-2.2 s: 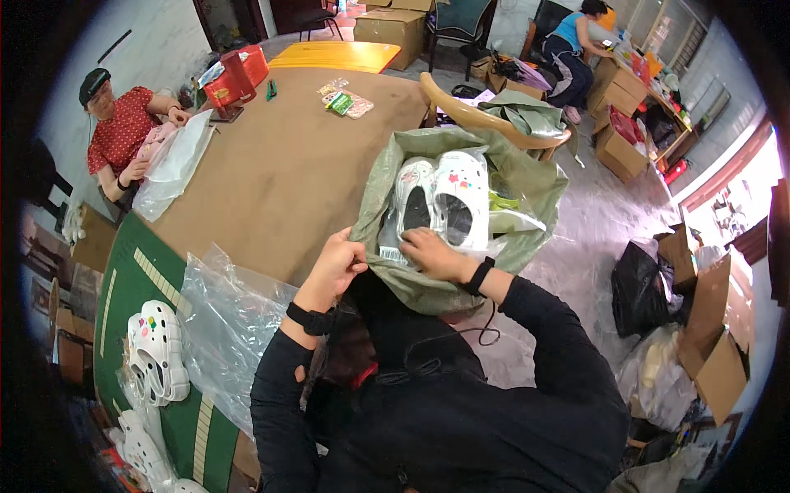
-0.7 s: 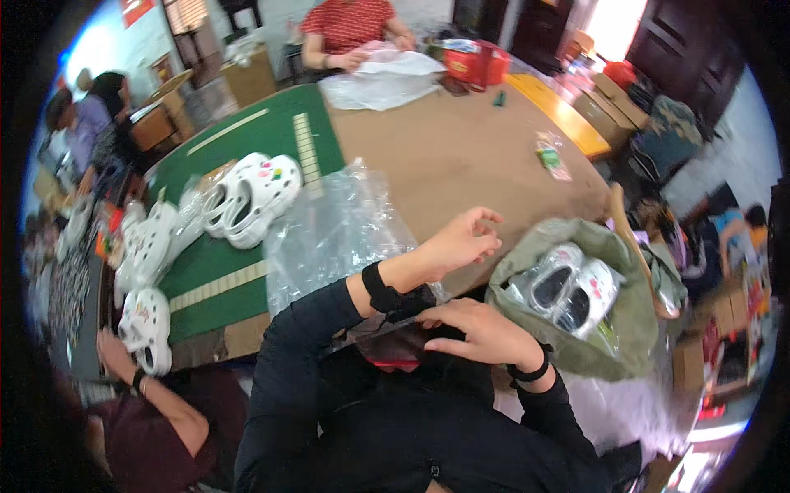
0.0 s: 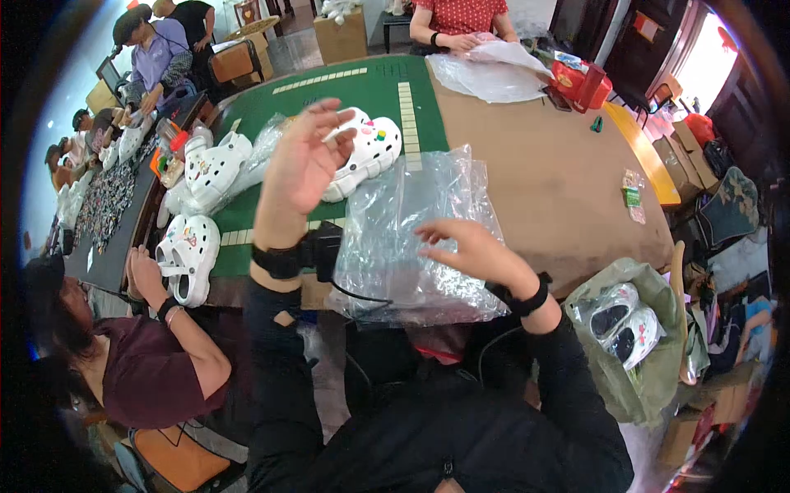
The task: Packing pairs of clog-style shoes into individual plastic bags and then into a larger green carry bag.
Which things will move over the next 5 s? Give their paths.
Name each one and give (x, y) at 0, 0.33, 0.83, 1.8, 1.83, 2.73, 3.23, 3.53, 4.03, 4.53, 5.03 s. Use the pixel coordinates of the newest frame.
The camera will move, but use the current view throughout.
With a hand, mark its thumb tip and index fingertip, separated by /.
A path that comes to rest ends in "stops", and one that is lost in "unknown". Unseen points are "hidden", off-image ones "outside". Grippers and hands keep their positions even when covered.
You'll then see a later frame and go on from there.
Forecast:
pair of white clogs with pink and rainbow charms: (189, 256) (189, 256) (189, 256) (189, 256) (189, 256) (189, 256) (189, 256) (189, 256) (189, 256) (189, 256) (441, 190)
left hand: (322, 112)/(336, 104) (203, 136)/(219, 129) (334, 436)/(333, 435) (338, 437)/(340, 439) (339, 437)/(341, 439) (334, 307)/(334, 303) (383, 253)/(383, 242) (380, 250)/(379, 236) (385, 256)/(381, 240) (388, 265)/(387, 251) (403, 287)/(409, 264)
right hand: (425, 260)/(420, 235) (417, 291)/(397, 257) (429, 304)/(421, 274) (432, 306)/(424, 274) (432, 306)/(424, 274) (432, 315)/(425, 274) (432, 317)/(427, 274) (429, 318)/(426, 277) (431, 318)/(425, 277) (432, 318)/(424, 277) (458, 222)/(465, 200)

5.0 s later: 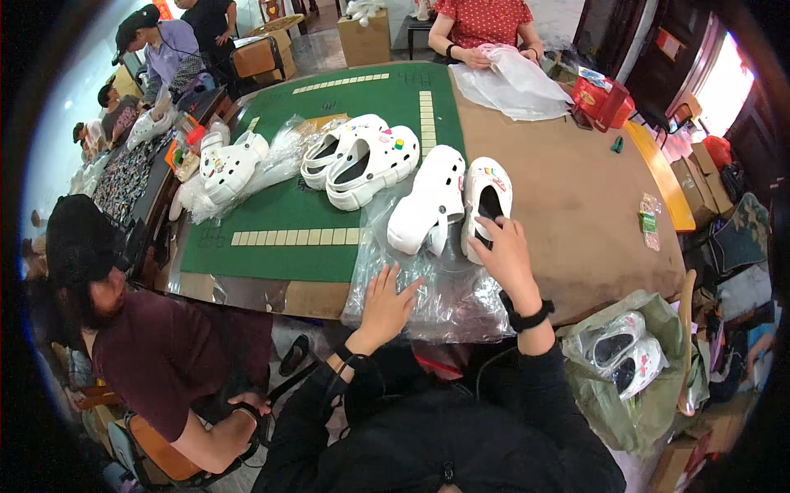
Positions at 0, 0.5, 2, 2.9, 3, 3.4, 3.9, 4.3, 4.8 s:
pair of white clogs with pink and rainbow charms: (457, 206) (450, 202) (459, 203) (513, 231) (517, 239) (504, 215) (500, 134) stops
right hand: (472, 241)/(481, 219) (467, 204)/(477, 183) (481, 195)/(485, 172) (543, 227)/(556, 202) (545, 232)/(559, 206) (526, 204)/(534, 179) (502, 125)/(511, 106) (362, 160)/(334, 148) (356, 150)/(353, 144)

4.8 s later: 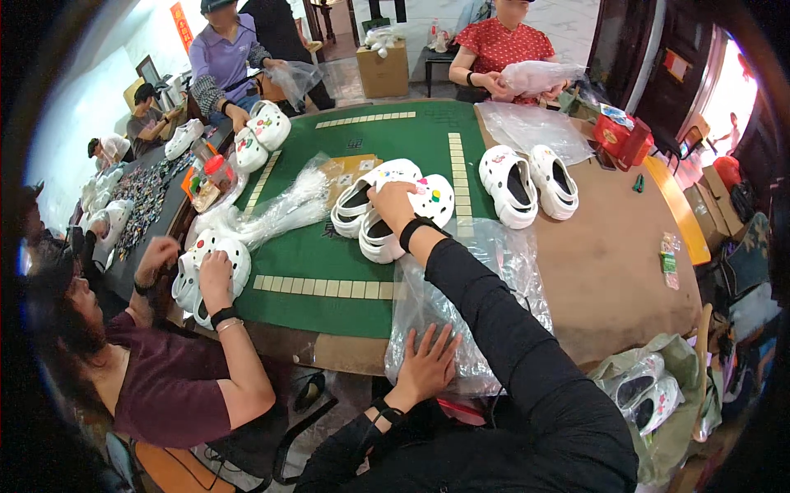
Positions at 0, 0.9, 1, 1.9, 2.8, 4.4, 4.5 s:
pair of white clogs with multicolored charms: (393, 207) (501, 298) (507, 304) (513, 295) (511, 365) (520, 361) (520, 361)
clear plastic shoe bag: (467, 308) (467, 308) (467, 308) (467, 308) (460, 283) (474, 302) (474, 302)
left hand: (452, 362)/(459, 336) (453, 356)/(460, 331) (452, 356)/(460, 331) (443, 364)/(452, 346) (420, 340)/(430, 306) (470, 340)/(478, 330) (473, 341)/(481, 331)
right hand: (387, 195)/(383, 188) (523, 293)/(524, 289) (526, 302)/(525, 297) (525, 304)/(523, 301) (549, 370)/(536, 364) stops

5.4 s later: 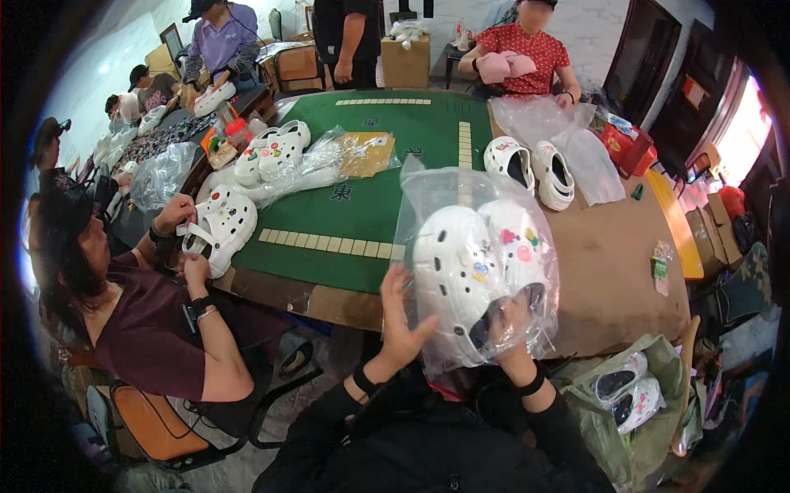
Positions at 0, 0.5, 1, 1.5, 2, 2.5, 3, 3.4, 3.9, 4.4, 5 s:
pair of white clogs with multicolored charms: (481, 276) (459, 263) (459, 259) (455, 260) (452, 254) (453, 256) (454, 254) (453, 255) (457, 252) (460, 255) (450, 258)
clear plastic shoe bag: (476, 265) (458, 272) (456, 275) (452, 275) (450, 272) (451, 271) (454, 270) (449, 267) (458, 261) (464, 263) (453, 264)
left hand: (440, 316)/(404, 269) (421, 305)/(438, 300) (430, 316)/(435, 305) (426, 328)/(429, 306) (423, 320)/(429, 316) (435, 325)/(438, 322) (430, 324)/(433, 327) (434, 321)/(443, 320) (467, 316)/(475, 316) (481, 328)/(487, 317) (460, 312)/(475, 316)
right hand: (496, 311)/(495, 295) (456, 292)/(462, 274) (450, 268)/(461, 256) (455, 313)/(458, 280) (468, 298)/(458, 267) (472, 301)/(506, 263) (486, 335)/(491, 313) (475, 304)/(506, 277) (449, 362)/(480, 303) (490, 322)/(487, 305) (468, 332)/(468, 327)

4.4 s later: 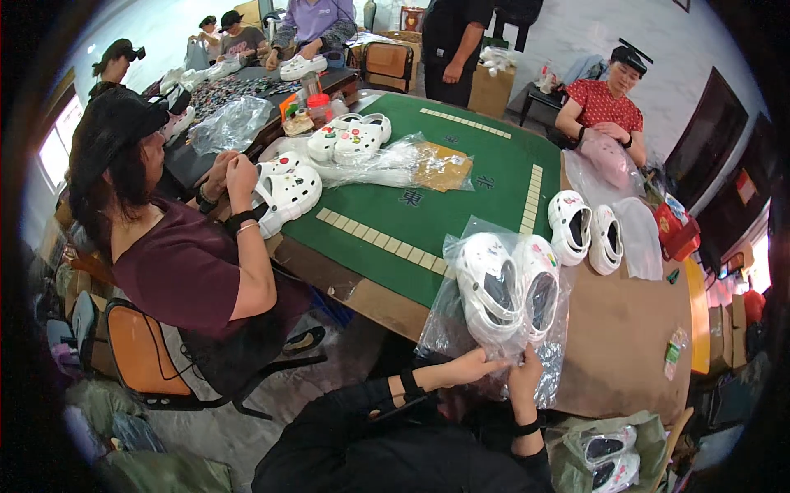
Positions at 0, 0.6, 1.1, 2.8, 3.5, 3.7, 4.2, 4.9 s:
pair of white clogs with multicolored charms: (507, 290) (498, 290) (499, 284) (645, 301) (637, 331) (638, 317) (608, 316) (613, 314)
clear plastic shoe bag: (507, 298) (498, 296) (499, 290) (647, 309) (638, 340) (636, 325) (604, 325) (614, 321)
crinkled clear plastic bag: (231, 124) (231, 124) (231, 124) (231, 124) (231, 124) (231, 124) (231, 124) (537, 255)
left hand: (507, 363)/(513, 354) (491, 343)/(502, 350) (494, 356)/(499, 356) (470, 354)/(483, 325) (465, 320)/(471, 280) (456, 302)/(441, 262) (492, 343)/(505, 307) (514, 277)/(519, 274)
right hand: (515, 360)/(517, 343) (494, 364)/(495, 359) (494, 381)/(508, 337) (683, 359)/(680, 351) (647, 375)/(657, 366) (635, 358)/(649, 347) (589, 375)/(586, 360) (539, 321)/(576, 286)

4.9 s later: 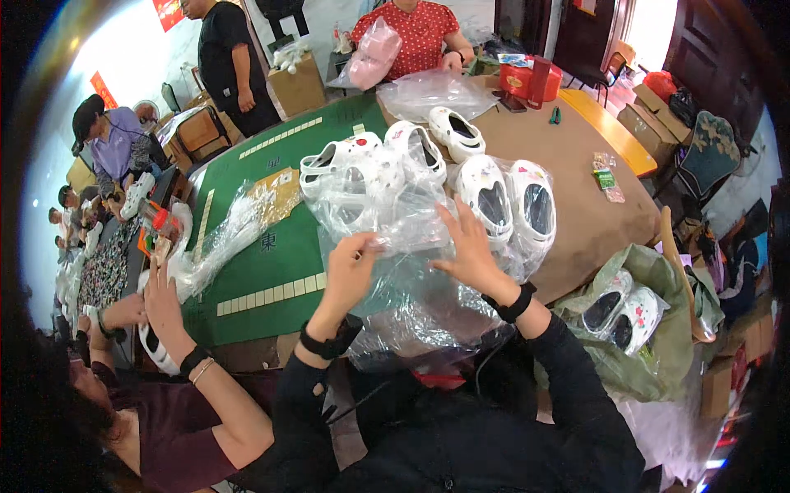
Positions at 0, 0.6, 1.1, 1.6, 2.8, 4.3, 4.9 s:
crinkled clear plastic bag: (383, 210) (402, 287) (412, 295) (405, 292) (403, 290) (405, 280) (405, 280)
left hand: (375, 245)/(379, 238) (317, 218)/(329, 209) (337, 241)/(342, 238) (330, 263)/(324, 261) (389, 300)/(369, 255) (372, 299)/(357, 258) (396, 326)/(387, 285)
right hand: (437, 258)/(442, 206) (438, 195)/(430, 208) (453, 198)/(449, 207) (445, 214)/(444, 213) (364, 219)/(350, 211) (386, 251)/(366, 226) (455, 333)/(454, 286)

